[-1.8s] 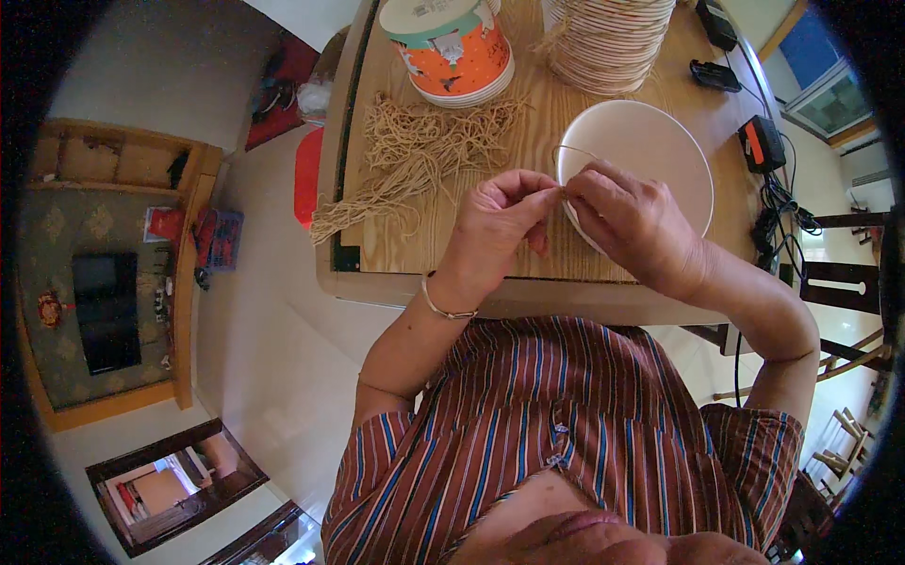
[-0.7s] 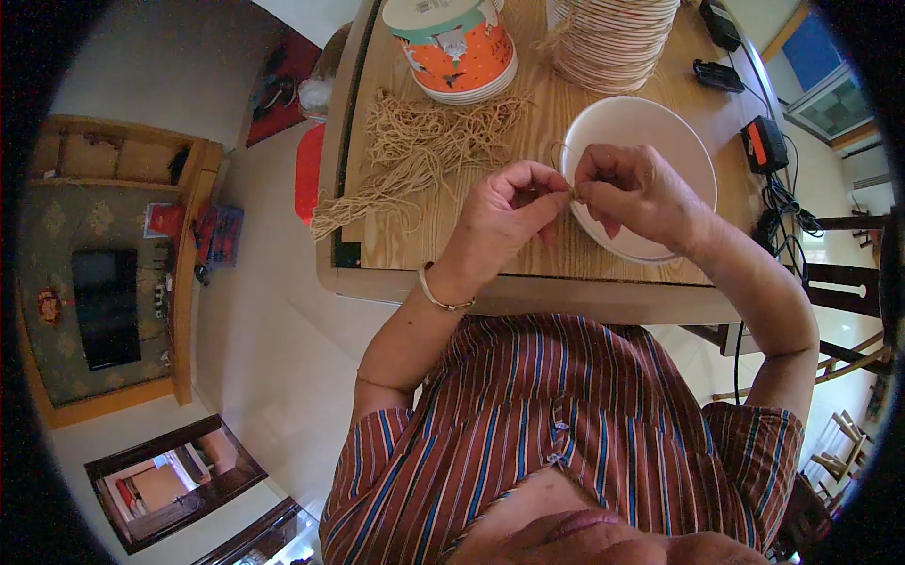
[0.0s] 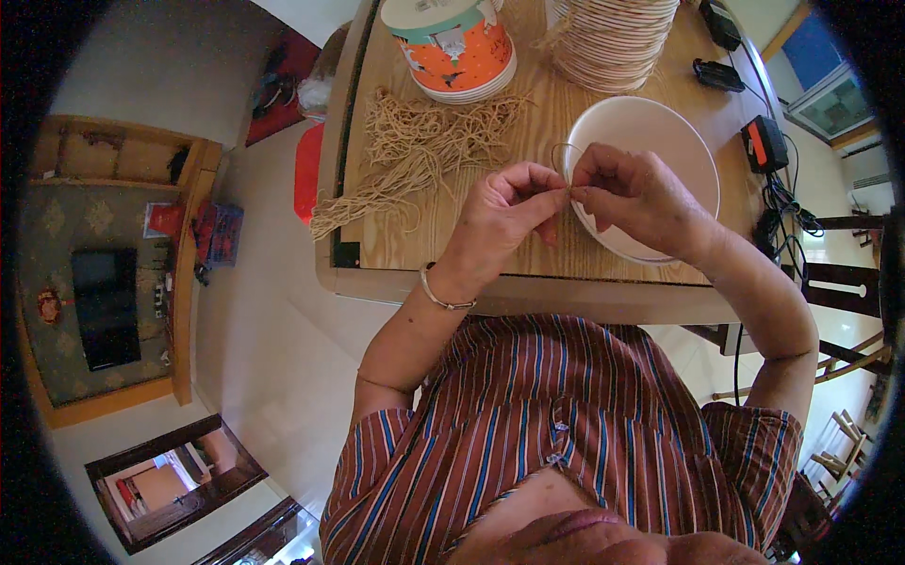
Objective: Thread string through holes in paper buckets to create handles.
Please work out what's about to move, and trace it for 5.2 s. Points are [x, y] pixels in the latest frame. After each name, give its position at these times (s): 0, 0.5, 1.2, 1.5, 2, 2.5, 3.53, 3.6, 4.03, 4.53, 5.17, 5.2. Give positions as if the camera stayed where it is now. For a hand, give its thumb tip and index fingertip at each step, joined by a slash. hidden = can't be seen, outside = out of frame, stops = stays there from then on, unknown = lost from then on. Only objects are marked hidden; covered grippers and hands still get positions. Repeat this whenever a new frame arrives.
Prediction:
right hand: [574, 198]/[578, 194] [583, 194]/[585, 200] [581, 203]/[586, 200] [572, 216]/[587, 199] [583, 199]/[585, 192] [586, 198]/[588, 200] [585, 179]/[587, 196] [584, 179]/[588, 196] [588, 173]/[583, 181] [576, 186]/[578, 179] stops

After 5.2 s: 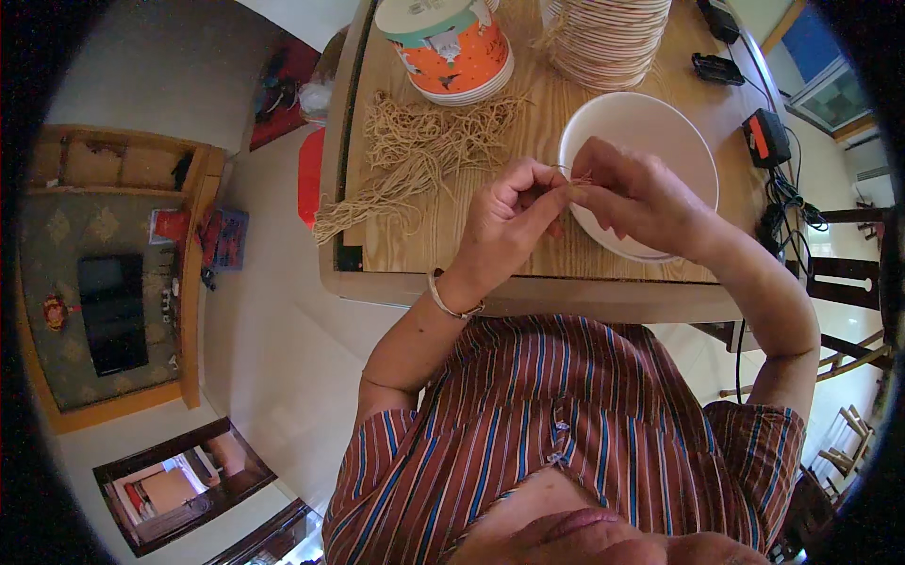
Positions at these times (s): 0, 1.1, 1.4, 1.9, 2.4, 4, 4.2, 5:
paper bucket with white interior: [639, 177] [639, 177] [639, 177] [639, 177] [639, 177] [639, 177] [639, 177] [670, 169]
thin tan paper string: [570, 178] [568, 185] [564, 181] [567, 180] [567, 175] [578, 163] [576, 161] [585, 164]
left hand: [567, 195]/[565, 191] [560, 207]/[559, 197] [554, 207]/[549, 200] [562, 204]/[559, 190] [552, 195]/[548, 189] [568, 183]/[563, 179] [561, 182]/[556, 177] [582, 177]/[578, 164]
right hand: [578, 186]/[585, 194] [583, 189]/[585, 198] [583, 185]/[586, 187] [582, 184]/[588, 187] [589, 170]/[590, 168] [594, 165]/[599, 169] [595, 163]/[600, 162] [597, 159]/[599, 175]

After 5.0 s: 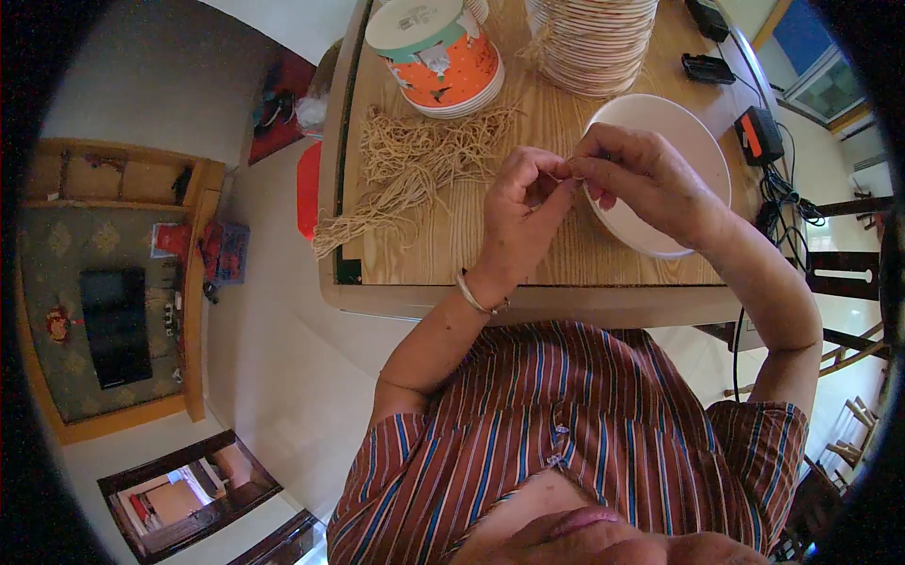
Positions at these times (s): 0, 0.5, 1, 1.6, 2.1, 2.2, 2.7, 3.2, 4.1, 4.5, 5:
paper bucket with white interior: [655, 175] [635, 183] [618, 188] [617, 188] [617, 187] [617, 187] [618, 187] [618, 186] [614, 192] [620, 193] [625, 194]
thin tan paper string: [573, 174] [558, 181] [549, 197] [551, 195] [549, 189] [550, 189] [555, 191] [554, 199] [544, 193] stops
left hand: [571, 186]/[566, 174] [554, 200]/[546, 189] [532, 207]/[527, 196] [527, 207]/[523, 196] [528, 204]/[525, 186] [536, 206]/[536, 187] [540, 205]/[538, 198] [542, 209]/[545, 202] [520, 206]/[530, 175] [522, 206]/[520, 192] [536, 221]/[537, 206]
right hand: [583, 168]/[586, 184] [576, 178]/[578, 189] [573, 204]/[575, 201] [571, 200]/[578, 201] [563, 190]/[569, 195] [564, 194]/[569, 199] [574, 199]/[579, 196] [569, 204]/[572, 203] [558, 192]/[560, 193] [558, 193]/[561, 196] [551, 202]/[554, 200]

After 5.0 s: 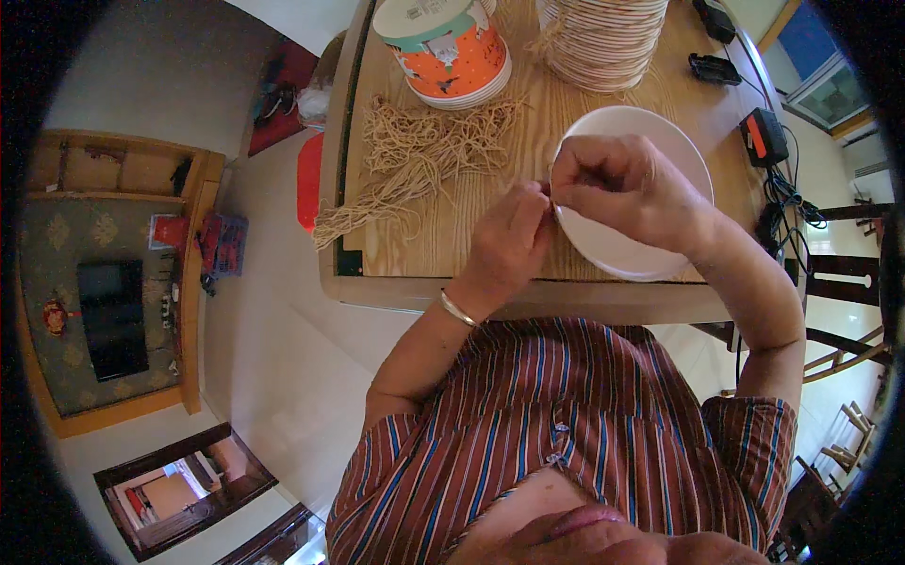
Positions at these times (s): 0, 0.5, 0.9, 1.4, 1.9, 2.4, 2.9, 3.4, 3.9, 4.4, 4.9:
paper bucket with white interior: [632, 192] [633, 188] [628, 188] [604, 175] [623, 185] [629, 186] [622, 187] [625, 190] [621, 180] [629, 183] [619, 176]
thin tan paper string: [550, 184] [551, 174] [584, 191] [622, 170] [667, 198] [582, 159] [589, 205] [570, 170] [564, 163] [562, 145] [569, 143]
left hand: [541, 216]/[543, 201] [528, 196]/[532, 173] [553, 227]/[560, 207] [568, 267]/[592, 248] [672, 291]/[686, 253] [532, 136]/[539, 116] [528, 190]/[535, 174] [533, 176]/[543, 154] [538, 155]/[547, 138] [551, 150]/[556, 134] [517, 161]/[525, 149]
right hand: [559, 199]/[562, 197] [559, 189]/[560, 191] [599, 178]/[602, 177] [604, 126]/[604, 129] [569, 147]/[571, 150] [574, 244]/[589, 224] [631, 275]/[623, 259] [598, 184]/[594, 131] [588, 157]/[577, 138] [565, 156]/[554, 127] [594, 144]/[596, 149]

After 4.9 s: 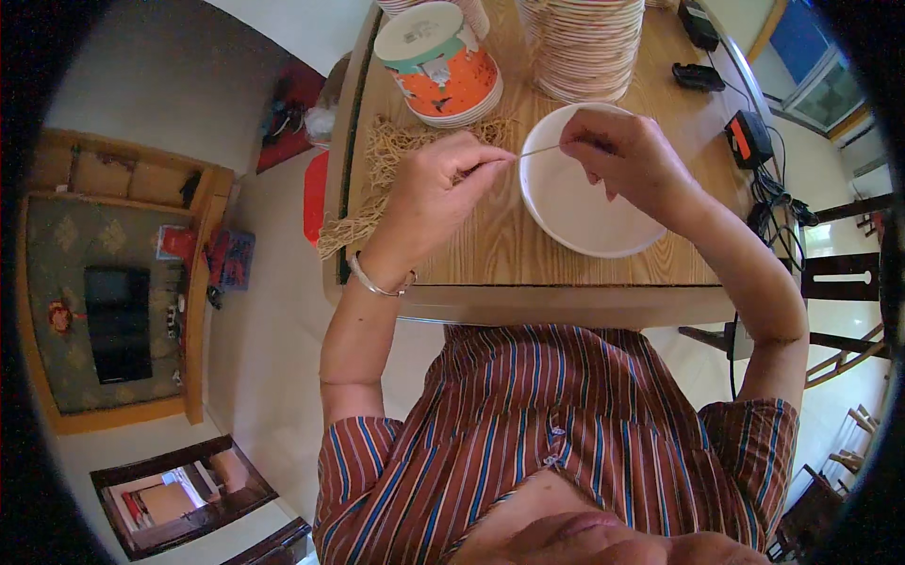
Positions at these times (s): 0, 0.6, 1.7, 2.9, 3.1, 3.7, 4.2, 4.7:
thin tan paper string: [546, 150] [539, 174] [538, 175] [549, 190] [543, 190] stops
left hand: [497, 168]/[504, 157] [522, 182]/[526, 163] [533, 164]/[521, 194] [508, 186]/[508, 180] [510, 192]/[510, 183] stops
right hand: [571, 150]/[573, 155] [539, 182]/[526, 148] [546, 182]/[551, 191] [556, 193]/[564, 194] [550, 193]/[557, 194] unknown

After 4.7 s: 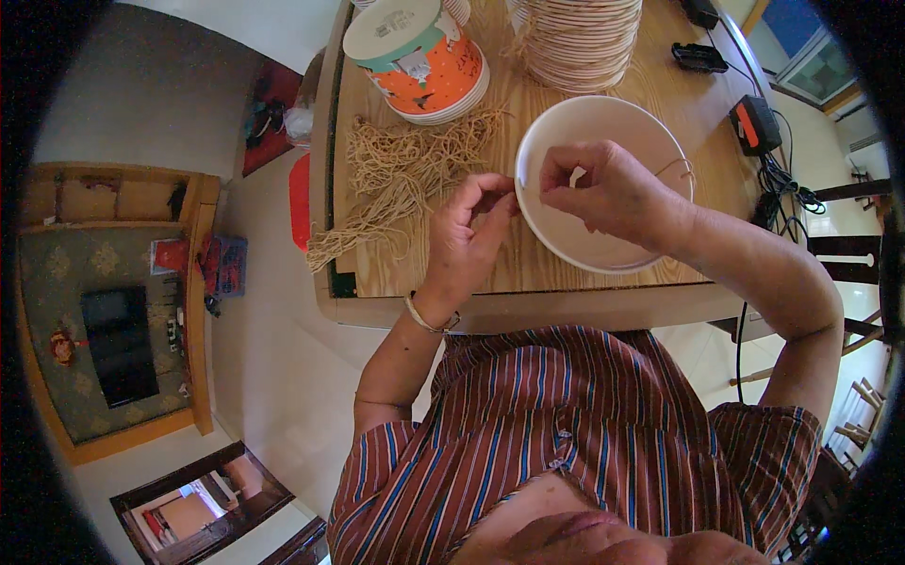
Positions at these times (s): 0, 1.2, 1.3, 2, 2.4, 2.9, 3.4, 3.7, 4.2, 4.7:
left hand: [509, 199]/[511, 186] [507, 196]/[505, 187] [506, 195]/[504, 187] [527, 184]/[516, 200] [526, 190]/[517, 195] [529, 196]/[525, 189] [510, 187]/[511, 179] [494, 185]/[493, 177] [507, 194]/[506, 182] [509, 195]/[510, 181]
right hand: [548, 202]/[554, 201] [542, 191]/[550, 194] [541, 190]/[550, 193] [547, 194]/[549, 194] [546, 193]/[553, 187] [552, 189]/[557, 183] stops

